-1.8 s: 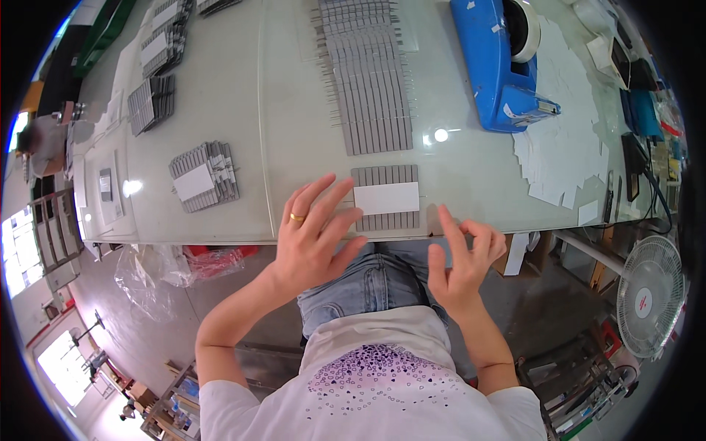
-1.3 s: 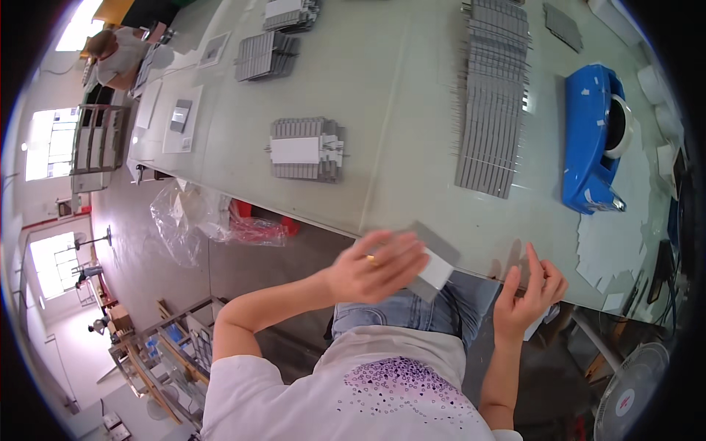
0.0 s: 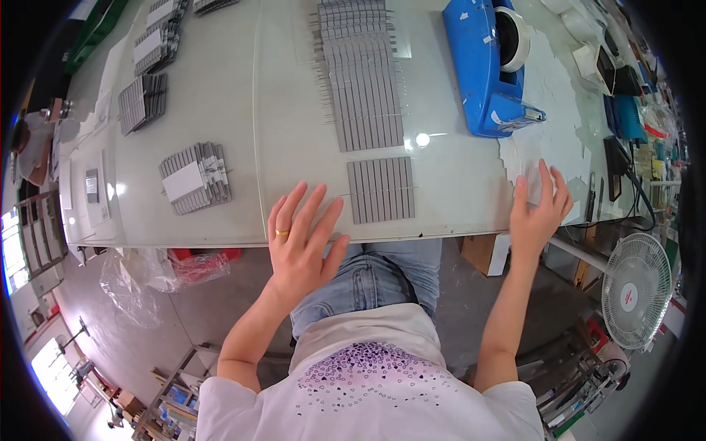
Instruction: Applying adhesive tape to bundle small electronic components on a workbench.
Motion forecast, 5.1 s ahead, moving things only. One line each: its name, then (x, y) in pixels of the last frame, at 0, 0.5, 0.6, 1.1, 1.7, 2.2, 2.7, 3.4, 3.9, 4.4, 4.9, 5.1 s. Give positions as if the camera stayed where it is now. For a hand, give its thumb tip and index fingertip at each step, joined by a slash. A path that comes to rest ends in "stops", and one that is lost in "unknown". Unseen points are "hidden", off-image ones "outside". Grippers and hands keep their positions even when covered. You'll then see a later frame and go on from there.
white paper label: hidden (472, 219) (475, 216) (382, 194) stops
piece of clear tape: hidden hidden hidden hidden hidden (518, 101) (519, 146) (501, 197) (395, 248) (385, 205) (380, 237) (381, 241)
left hand: (342, 233)/(337, 202) (348, 230)/(345, 200) (349, 231)/(346, 201) (354, 230)/(352, 198) (355, 236)/(351, 200) (458, 198)/(472, 169) (512, 125)/(512, 127) (481, 188)/(465, 163) (369, 259)/(361, 257) (360, 210)/(351, 214) (368, 246)/(363, 247) (371, 248)/(368, 251)
right hand: (514, 183)/(535, 163) (487, 237)/(488, 220) (484, 227)/(487, 209) (409, 182)/(409, 179) (452, 170)/(454, 161) (527, 104)/(524, 103) (528, 170)/(527, 167) (503, 207)/(502, 206) (411, 235)/(419, 233) (405, 205)/(417, 207) (386, 240)/(395, 236) (385, 237)/(391, 236)

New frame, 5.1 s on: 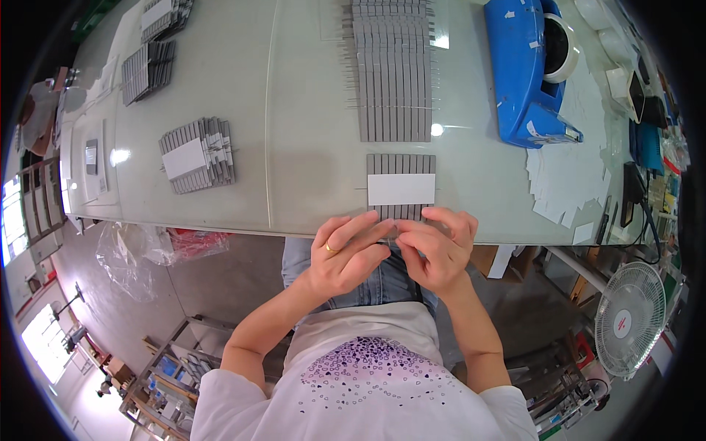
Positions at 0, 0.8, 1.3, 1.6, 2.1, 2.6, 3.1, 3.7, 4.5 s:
grey strip sheet: (402, 187) (402, 187) (402, 187) (402, 187) (402, 187) (402, 187) (402, 187) (398, 220) (185, 155)
white paper label: (402, 190) (402, 190) (402, 190) (402, 190) (402, 190) (402, 190) (402, 190) (405, 224) (185, 154)
piece of clear tape: (393, 239) (395, 242) (400, 204) (399, 202) hidden hidden hidden hidden hidden
left hand: (380, 245)/(377, 249) (378, 239)/(368, 241) (377, 206)/(364, 211) (376, 205)/(360, 206) (361, 219)/(355, 202) (364, 231)/(367, 204) (356, 239)/(362, 206) (380, 239)/(389, 219) (177, 188)/(168, 159)
right hand: (397, 236)/(404, 236) (407, 233)/(417, 234) (422, 205)/(433, 209) (423, 204)/(436, 204) (436, 213)/(443, 202) (368, 244)/(376, 205) (407, 239)/(420, 203) (452, 238)/(477, 195) (402, 182)/(404, 153)

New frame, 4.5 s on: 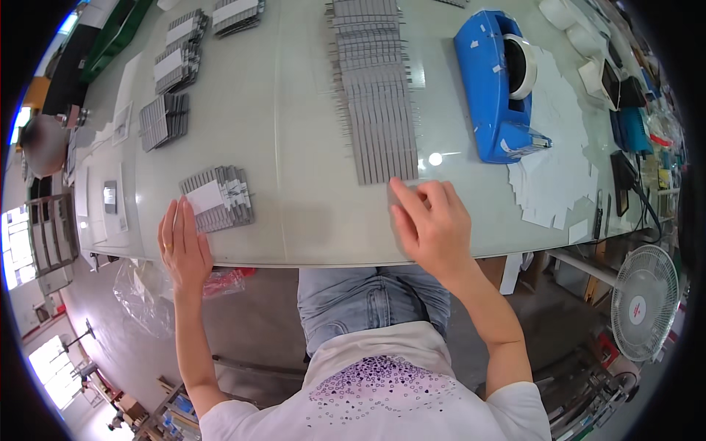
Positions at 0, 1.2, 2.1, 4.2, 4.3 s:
grey strip sheet: (387, 154) (393, 214) stops
white paper label: hidden (431, 227) (394, 217) stops
left hand: (198, 228)/(189, 202) (365, 253)/(362, 225) (370, 260)/(363, 225) (374, 283)/(370, 279) (373, 281)/(368, 277)
right hand: (399, 211)/(397, 186) (465, 216)/(465, 214) (422, 204)/(424, 205) (409, 263)/(419, 260) (405, 261)/(413, 258)

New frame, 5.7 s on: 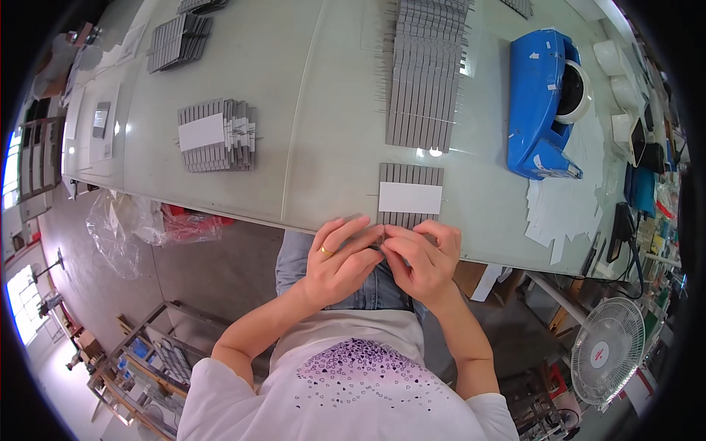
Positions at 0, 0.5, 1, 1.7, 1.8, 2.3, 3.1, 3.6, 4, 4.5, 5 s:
grey strip sheet: (410, 196) (410, 196) (410, 196) (410, 196) (410, 196) (410, 196) (410, 196) (410, 196) (410, 196) (410, 196) (322, 222)
white paper label: (410, 197) (410, 197) (410, 197) (410, 197) (410, 197) (410, 197) (410, 197) (410, 197) (410, 197) (410, 197) (329, 224)
piece of clear tape: (382, 245) (413, 222) (408, 213) (395, 247) (395, 246) (408, 213) (407, 211) hidden hidden hidden hidden
left hand: (376, 252)/(370, 253) (388, 222)/(376, 221) (381, 214)/(372, 216) (385, 251)/(381, 251) (386, 251)/(380, 251) (386, 212)/(373, 215) (378, 211)/(359, 198) (363, 236)/(372, 212) (359, 239)/(368, 209) (395, 246)/(390, 197) (294, 233)/(312, 216)
right hand: (384, 246)/(390, 244) (431, 218)/(442, 221) (427, 216)/(438, 218) (400, 243)/(408, 241) (399, 243)/(407, 241) (425, 217)/(436, 220) (433, 216)/(445, 213) (375, 244)/(386, 209) (393, 246)/(405, 211) (407, 252)/(427, 214) (443, 236)/(459, 204)

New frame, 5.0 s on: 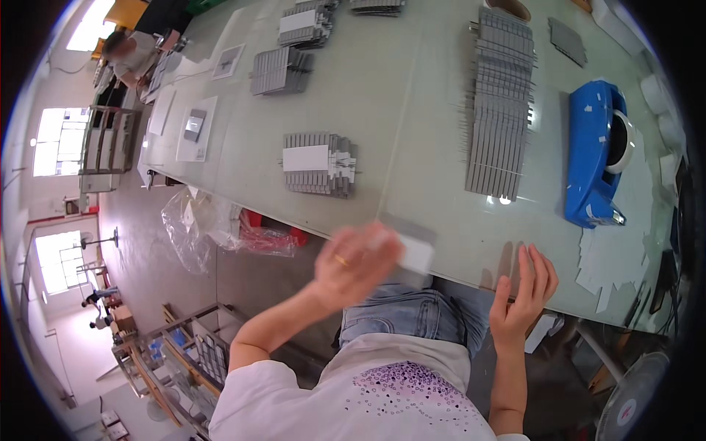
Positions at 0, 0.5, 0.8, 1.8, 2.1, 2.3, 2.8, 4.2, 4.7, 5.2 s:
grey strip sheet: (406, 251) (311, 157) (310, 162) stops
white paper label: (411, 254) (315, 155) (310, 162) stops
white paper label: hidden hidden hidden (563, 269) (554, 290) (506, 251) (487, 229) stops
piece of clear tape: hidden hidden hidden hidden hidden hidden hidden (598, 230) (598, 246) (567, 265)
left hand: (376, 259)/(395, 246) (305, 190)/(297, 142) (314, 197)/(305, 115) (438, 258)/(444, 222) (444, 259)/(449, 225) (447, 260)/(450, 224) (446, 262)/(455, 225) (584, 220)/(586, 219) (600, 223)/(601, 223) (561, 258)/(559, 247)
right hand: (504, 277)/(521, 249) (493, 262)/(510, 235) (492, 234)/(502, 204) (531, 307)/(551, 293) (564, 300)/(567, 297) (529, 250)/(529, 249) (508, 225)/(507, 226) (604, 242)/(605, 241) (598, 257)/(603, 256) (564, 279)/(566, 273)

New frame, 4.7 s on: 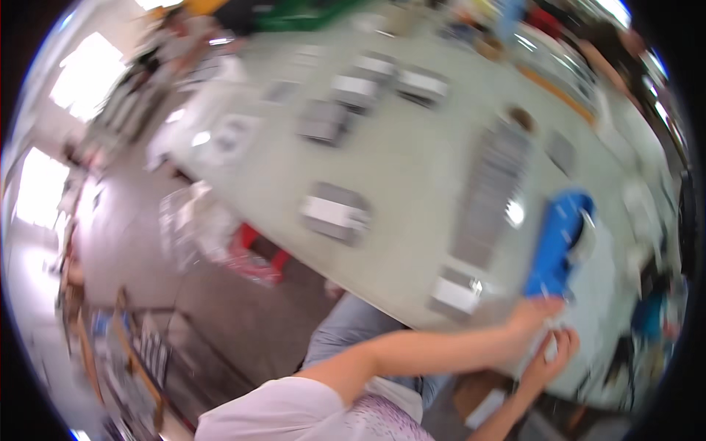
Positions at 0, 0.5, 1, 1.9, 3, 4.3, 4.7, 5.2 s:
piece of clear tape: (552, 324) (520, 334) (443, 336) (439, 331) (434, 330) (447, 307) (446, 307) hidden
left hand: (556, 305)/(557, 305) (515, 326)/(514, 319) (423, 340)/(421, 334) (431, 333)/(427, 335) (425, 332)/(421, 335) (430, 302)/(422, 300) (427, 302)/(422, 293) (411, 310)/(421, 295)
right hand: (551, 332)/(555, 332) (516, 347)/(519, 343) (460, 341)/(465, 339) (441, 331)/(446, 330) (438, 331)/(441, 329) (460, 314)/(467, 317) (462, 314)/(472, 316) (458, 325)/(464, 312)

